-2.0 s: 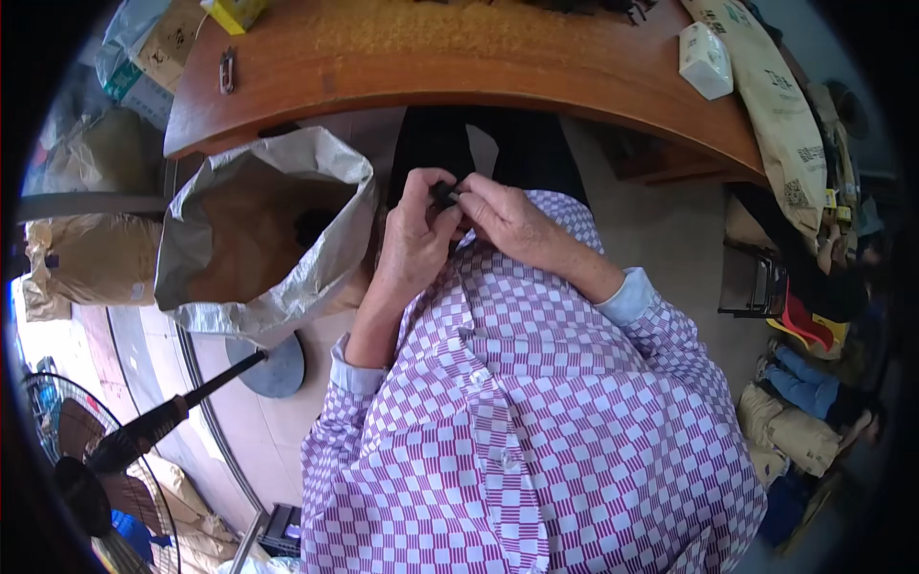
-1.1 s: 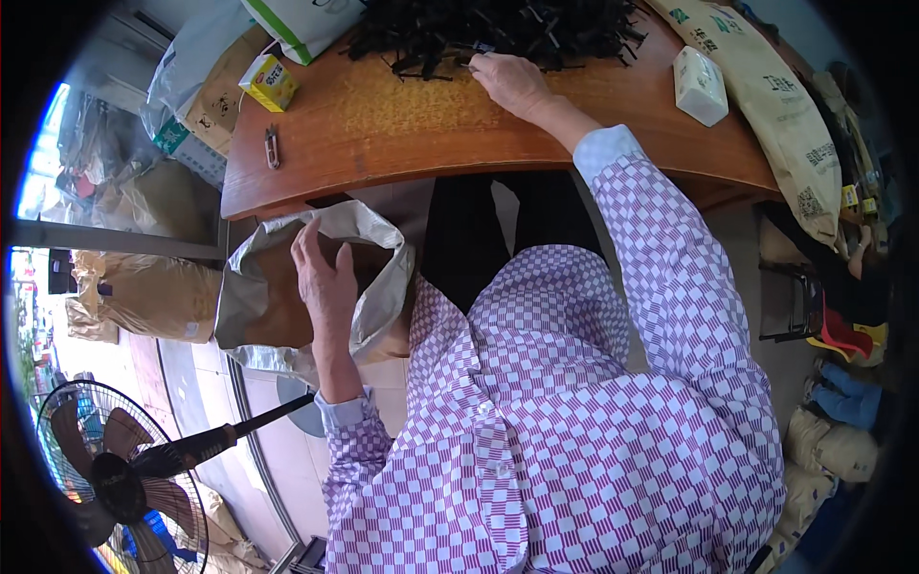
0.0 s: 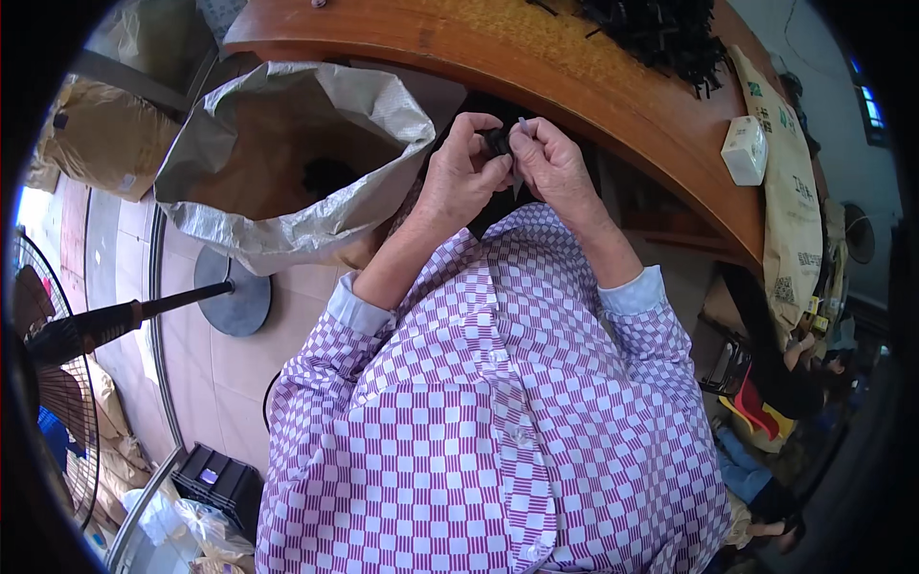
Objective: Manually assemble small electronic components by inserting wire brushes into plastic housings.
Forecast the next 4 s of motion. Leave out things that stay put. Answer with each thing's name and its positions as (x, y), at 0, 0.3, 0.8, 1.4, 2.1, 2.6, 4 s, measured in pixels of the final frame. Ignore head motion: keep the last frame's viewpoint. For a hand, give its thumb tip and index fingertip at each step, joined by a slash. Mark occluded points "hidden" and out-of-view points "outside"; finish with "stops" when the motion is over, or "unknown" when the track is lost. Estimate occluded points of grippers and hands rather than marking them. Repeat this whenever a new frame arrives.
small black plastic housing: (497, 141) (477, 153) (479, 156) (512, 170) (500, 149) (488, 139) (346, 120)
thin metal hand tool: (521, 126) (493, 154) (518, 150) (550, 148) (508, 153) (489, 143) (566, 1)
left hand: (510, 158)/(498, 129) (491, 165)/(479, 146) (484, 166)/(478, 141) (508, 163)/(521, 137) (494, 162)/(505, 133) (477, 156)/(487, 123) (352, 131)/(341, 98)
right hand: (513, 137)/(510, 142) (499, 157)/(491, 167) (497, 157)/(488, 159) (533, 158)/(520, 152) (523, 157)/(497, 143) (496, 148)/(476, 137) (547, 5)/outside

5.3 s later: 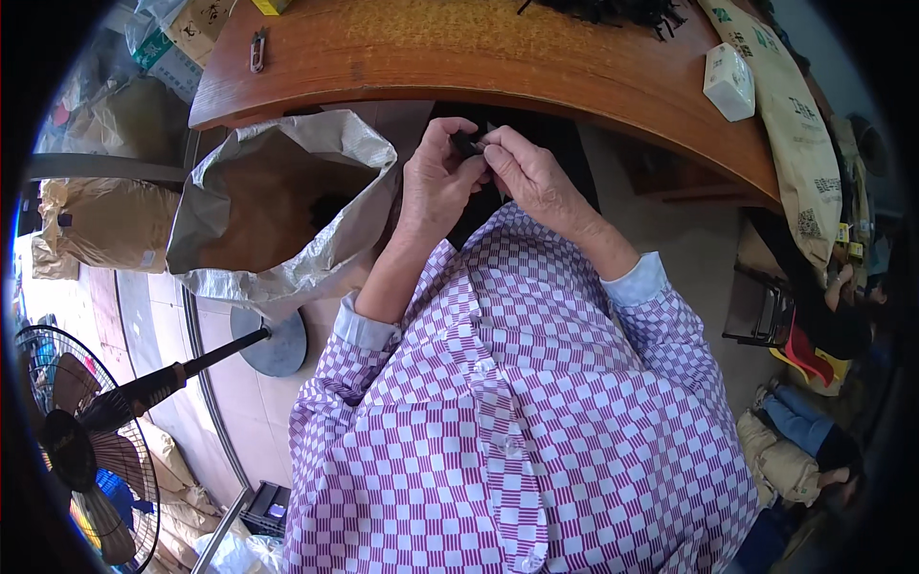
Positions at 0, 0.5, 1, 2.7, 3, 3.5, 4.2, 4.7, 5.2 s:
small black plastic housing: hidden hidden hidden hidden hidden outside (459, 126) (476, 159) (469, 171)
thin metal hand tool: (480, 145) (469, 156) (496, 141) (463, 147) (453, 147) outside (502, 131) (492, 160) (480, 169)
left hand: (485, 156)/(473, 130) (467, 169)/(463, 146) (467, 150)/(459, 121) (457, 160)/(456, 128) (446, 160)/(449, 124) (315, 172)/(302, 144) (477, 134)/(462, 105) (494, 173)/(484, 150) (479, 182)/(470, 160)
right hand: (491, 149)/(483, 153) (474, 163)/(475, 168) (494, 146)/(484, 141) (471, 148)/(450, 137) (459, 151)/(439, 139) outside (490, 146)/(489, 147) (504, 162)/(495, 162) (486, 174)/(485, 178)

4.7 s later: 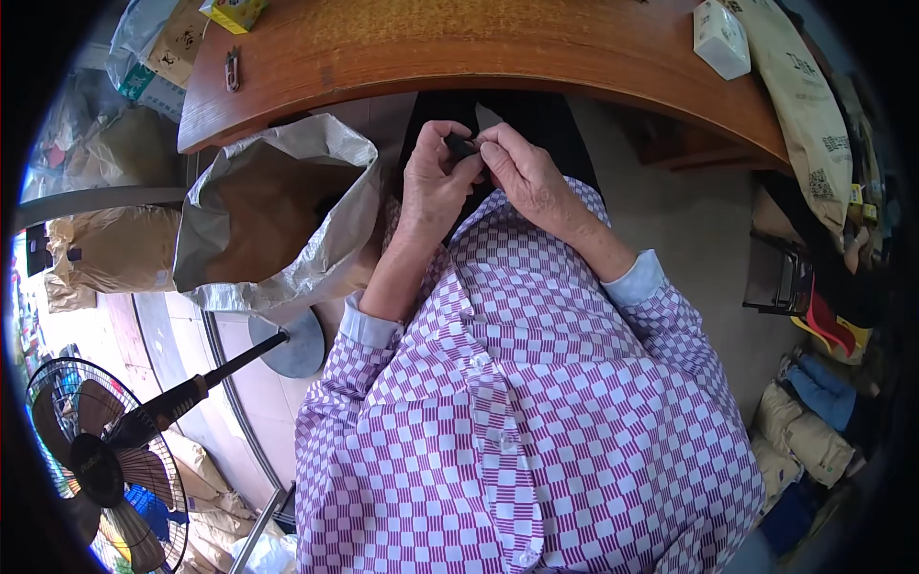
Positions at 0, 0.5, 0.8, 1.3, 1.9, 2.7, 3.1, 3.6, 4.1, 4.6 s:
small black plastic housing: (459, 146) (456, 158) (453, 153) (469, 152) (471, 147) (408, 134) (314, 180) hidden hidden hidden
small black plastic housing: hidden hidden hidden hidden hidden hidden outside (390, 78) (451, 138) (459, 152)
thin metal hand tool: (475, 145) (467, 155) (463, 147) (512, 126) (483, 125) (437, 7) outside (453, 70) (494, 135) (470, 153)
left hand: (480, 158)/(468, 136) (468, 169)/(457, 148) (459, 162)/(451, 136) (457, 151)/(466, 119) (466, 163)/(468, 129) (407, 147)/(401, 113) (322, 184)/(309, 159) (380, 109)/(378, 82) (470, 149)/(454, 121) (472, 168)/(462, 140)
right hand: (488, 146)/(480, 147) (472, 160)/(474, 164) (469, 153)/(463, 153) (495, 138)/(486, 137) (481, 140)/(467, 139) (414, 134)/(399, 127) outside (437, 91)/(435, 90) (499, 147)/(490, 143) (475, 156)/(472, 164)

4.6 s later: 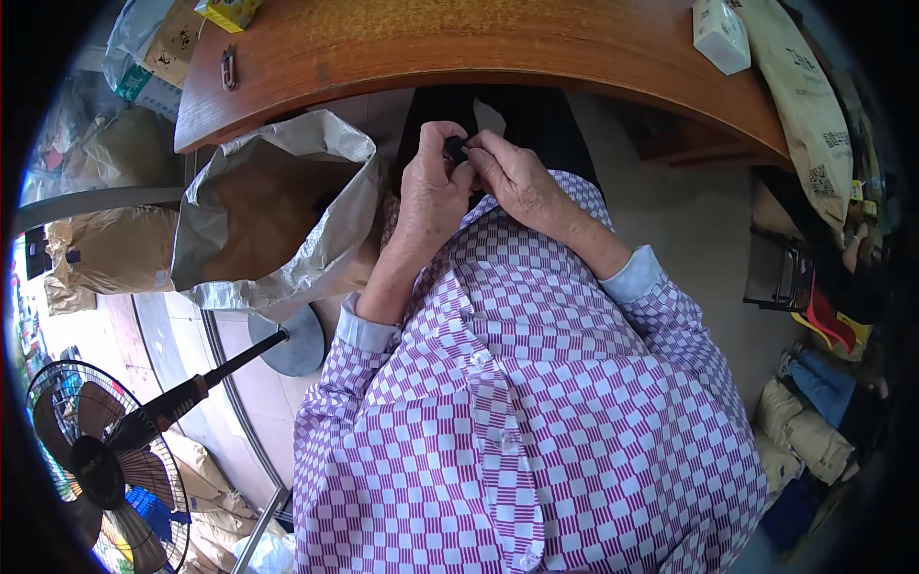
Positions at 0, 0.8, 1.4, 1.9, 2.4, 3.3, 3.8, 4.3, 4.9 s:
small black plastic housing: (455, 149) (446, 152) (472, 161) (453, 136) (399, 133) hidden hidden hidden hidden
small black plastic housing: hidden hidden hidden hidden hidden (461, 90) (482, 120) (457, 122) (455, 129)
thin metal hand tool: (467, 149) (501, 131) (498, 139) (459, 140) (408, 131) (492, 87) (505, 108) (463, 131) (455, 136)
left hand: (469, 165)/(459, 137) (435, 148)/(441, 116) (482, 173)/(488, 135) (454, 153)/(454, 117) (399, 147)/(397, 107) (476, 111)/(455, 76) (486, 145)/(488, 102) (458, 145)/(460, 106) (447, 149)/(452, 110)
right hand: (471, 152)/(469, 161) (483, 143)/(476, 143) (477, 149)/(472, 154) (468, 141)/(447, 133) (414, 118)/(400, 116) (481, 99)/(469, 110) (490, 117)/(486, 120) (472, 130)/(452, 117) (465, 132)/(443, 133)

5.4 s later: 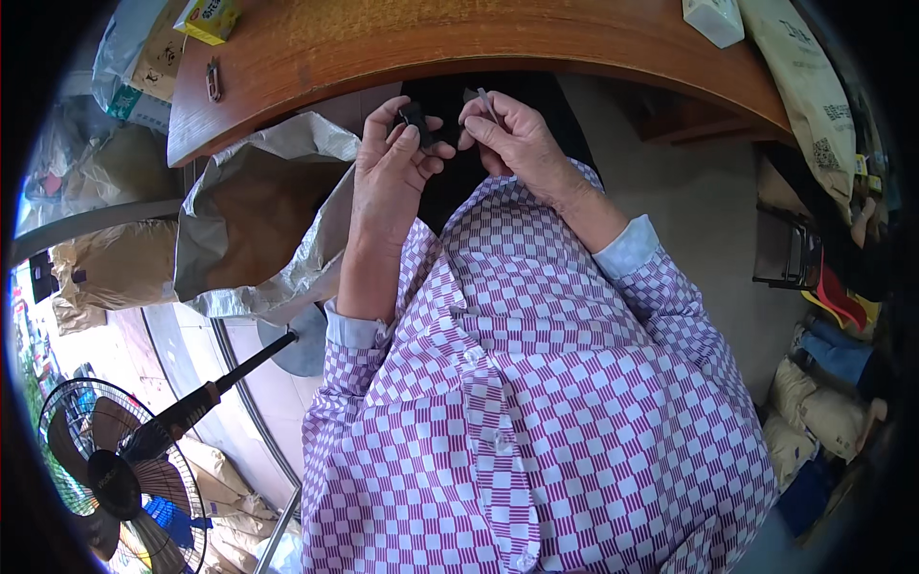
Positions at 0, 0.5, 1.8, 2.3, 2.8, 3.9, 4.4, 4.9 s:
small black plastic housing: (415, 122) (454, 146) (267, 176) hidden hidden hidden hidden hidden
small black plastic housing: hidden hidden hidden outside (424, 37) (440, 110) (446, 110) (403, 120)
thin metal hand tool: (488, 106) (474, 113) outside outside (457, 47) (445, 116) (449, 113) (466, 109)
left hand: (411, 126)/(407, 101) (447, 148)/(453, 117) (277, 176)/(261, 164) (359, 114)/(349, 94) (396, 78)/(400, 53) (448, 132)/(441, 98) (447, 130)/(444, 96) (401, 127)/(393, 101)
right hand: (470, 118)/(459, 117) (464, 127)/(461, 137) outside outside/(520, 0) (457, 59)/(457, 54) (451, 117)/(433, 107) (457, 117)/(436, 109) (453, 124)/(444, 122)

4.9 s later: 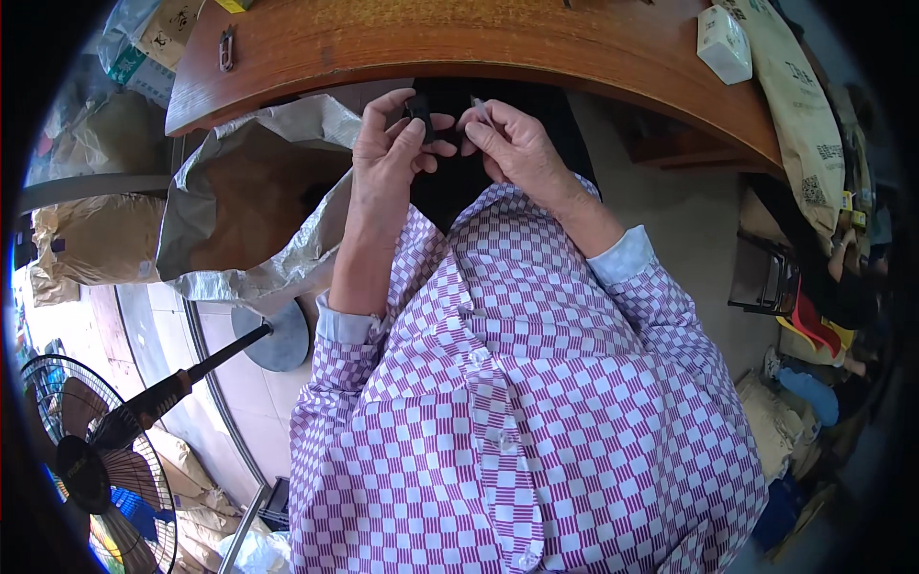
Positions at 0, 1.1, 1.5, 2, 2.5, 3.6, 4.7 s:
small black plastic housing: (419, 116) (446, 134) (429, 127) hidden hidden hidden hidden
small black plastic housing: hidden hidden hidden outside (434, 63) (462, 117) (442, 124)
thin metal hand tool: (482, 113) (460, 135) (443, 125) outside (467, 77) (471, 122) (496, 114)
left hand: (418, 122)/(411, 95) (459, 146)/(454, 123) (443, 135)/(435, 115) (290, 145)/(267, 125) (400, 78)/(420, 57) (471, 135)/(466, 102) (432, 123)/(433, 98)
right hand: (469, 127)/(459, 123) (466, 141)/(460, 154) (447, 126)/(436, 138) (562, 4)/(578, 3) (460, 95)/(458, 91) (480, 125)/(460, 112) (483, 124)/(472, 126)

